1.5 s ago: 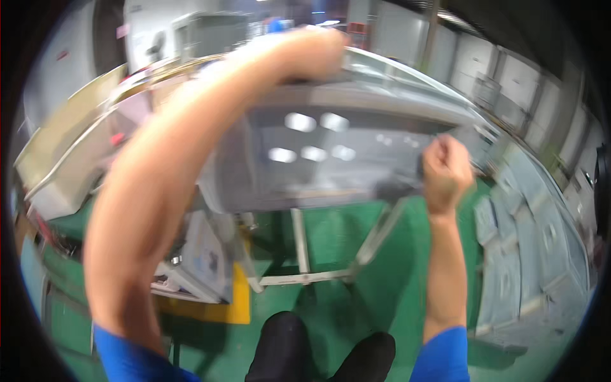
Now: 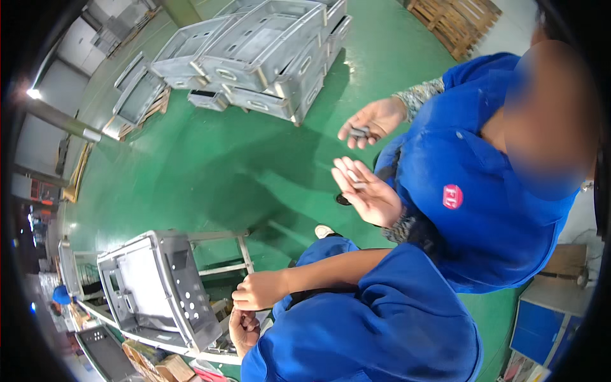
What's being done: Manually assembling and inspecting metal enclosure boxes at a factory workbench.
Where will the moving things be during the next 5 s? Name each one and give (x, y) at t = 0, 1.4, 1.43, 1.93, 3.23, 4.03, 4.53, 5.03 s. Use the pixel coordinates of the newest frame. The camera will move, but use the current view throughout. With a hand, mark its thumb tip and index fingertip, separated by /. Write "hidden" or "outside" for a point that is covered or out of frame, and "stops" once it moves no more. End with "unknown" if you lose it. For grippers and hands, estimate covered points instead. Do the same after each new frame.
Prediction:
handful of small gray masking plugs: (248, 323) (260, 352) (260, 352) hidden hidden (255, 337) (249, 336) (250, 335)
left hand: (237, 308)/(238, 311) (248, 344)/(254, 344) (248, 344)/(254, 343) (252, 343)/(257, 343) (245, 343)/(247, 341) (252, 325)/(254, 323) (247, 323)/(246, 320) (247, 320)/(247, 319)
right hand: (250, 306)/(247, 300) (254, 335)/(245, 337) (254, 335)/(245, 337) (257, 335)/(248, 338) (241, 330)/(236, 329) (251, 317)/(252, 315) (247, 311)/(247, 310) (249, 311)/(248, 311)

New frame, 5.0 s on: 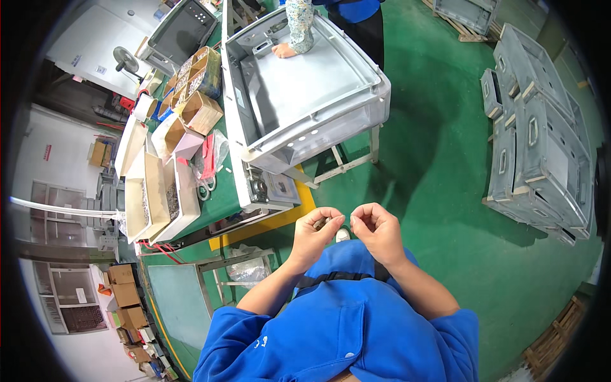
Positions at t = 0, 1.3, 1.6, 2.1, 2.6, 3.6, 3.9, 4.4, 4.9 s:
small round green sticker: hidden (332, 213) hidden hidden hidden (351, 95) stops
left hand: (341, 219)/(341, 218) (322, 215)/(323, 213) (328, 214)/(329, 212) (314, 152)/(317, 155) (291, 86)/(293, 94) (288, 90)/(291, 92) stops
right hand: (353, 219)/(354, 218) (342, 213)/(339, 209) (345, 213)/(343, 211) (362, 182)/(360, 183) (345, 118)/(346, 116) (349, 100)/(350, 98) stops

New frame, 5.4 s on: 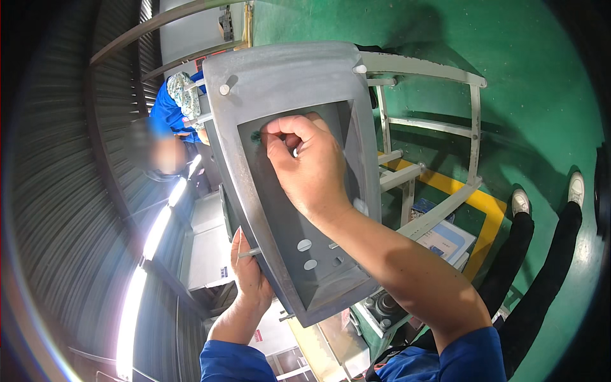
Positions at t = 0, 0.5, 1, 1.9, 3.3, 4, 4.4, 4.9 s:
left hand: (241, 228)/(252, 221) (242, 227)/(252, 221) (243, 229)/(252, 221) (247, 228)/(256, 221) (248, 229)/(255, 221) (252, 229)/(262, 225) (257, 233)/(264, 229) (257, 232)/(268, 227)
right hand: (270, 138)/(271, 135) (270, 139)/(271, 136) (270, 140)/(271, 137) (272, 144)/(272, 137) (280, 177)/(263, 144) (300, 182)/(290, 142) (297, 194)/(282, 156) (291, 192)/(274, 157)

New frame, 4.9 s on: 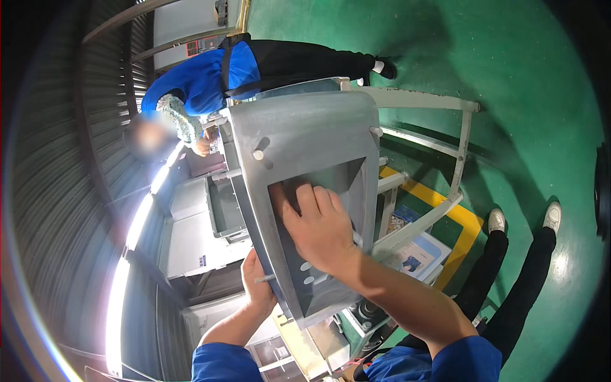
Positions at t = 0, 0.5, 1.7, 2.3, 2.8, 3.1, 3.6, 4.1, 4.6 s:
left hand: (259, 248)/(269, 243) (258, 244)/(269, 240) (267, 239)/(275, 235) (263, 240)/(270, 236) (256, 246)/(265, 242) (255, 244)/(265, 234) (251, 237)/(259, 228) (258, 236)/(264, 228) (281, 233)/(293, 226)
right hand: (297, 221)/(284, 191) (299, 191)/(319, 176) (287, 170)/(318, 161) (282, 175)/(318, 167) (433, 241)/(432, 237) (487, 223)/(487, 222) (490, 196)/(490, 194) (490, 204)/(488, 201) (357, 209)/(326, 191)

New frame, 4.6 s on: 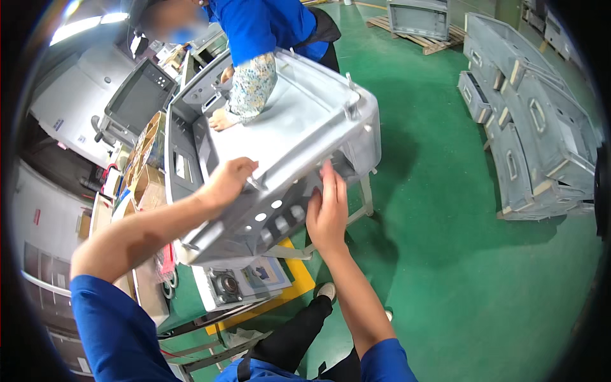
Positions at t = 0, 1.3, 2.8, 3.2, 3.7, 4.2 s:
gray metal enclosure box: (267, 153) (250, 135) (245, 133) (242, 136) (240, 129) (194, 123)
left hand: (254, 167)/(256, 170) (280, 174)/(283, 188) (275, 170)/(277, 178) (280, 166)/(282, 176) (271, 156)/(283, 159) (175, 158)/(194, 147)
right hand: (321, 198)/(325, 172) (297, 180)/(335, 153) (310, 191)/(318, 162) (334, 222)/(328, 190) (239, 79)/(237, 63) (202, 127)/(208, 123)

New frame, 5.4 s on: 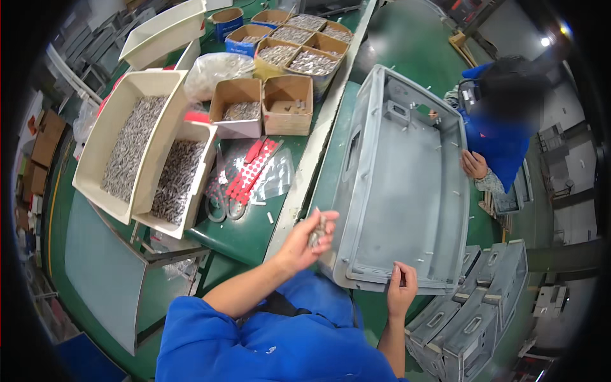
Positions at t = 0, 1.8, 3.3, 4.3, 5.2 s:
gray metal enclosure box: (401, 186) (413, 191) (404, 187) stops
handful of small gray masking plugs: (318, 232) hidden (320, 246) (291, 212) hidden
right hand: (396, 269)/(396, 265) (385, 259)/(385, 258) (385, 259)/(384, 257) (390, 260)/(388, 257) (386, 263)/(386, 260)

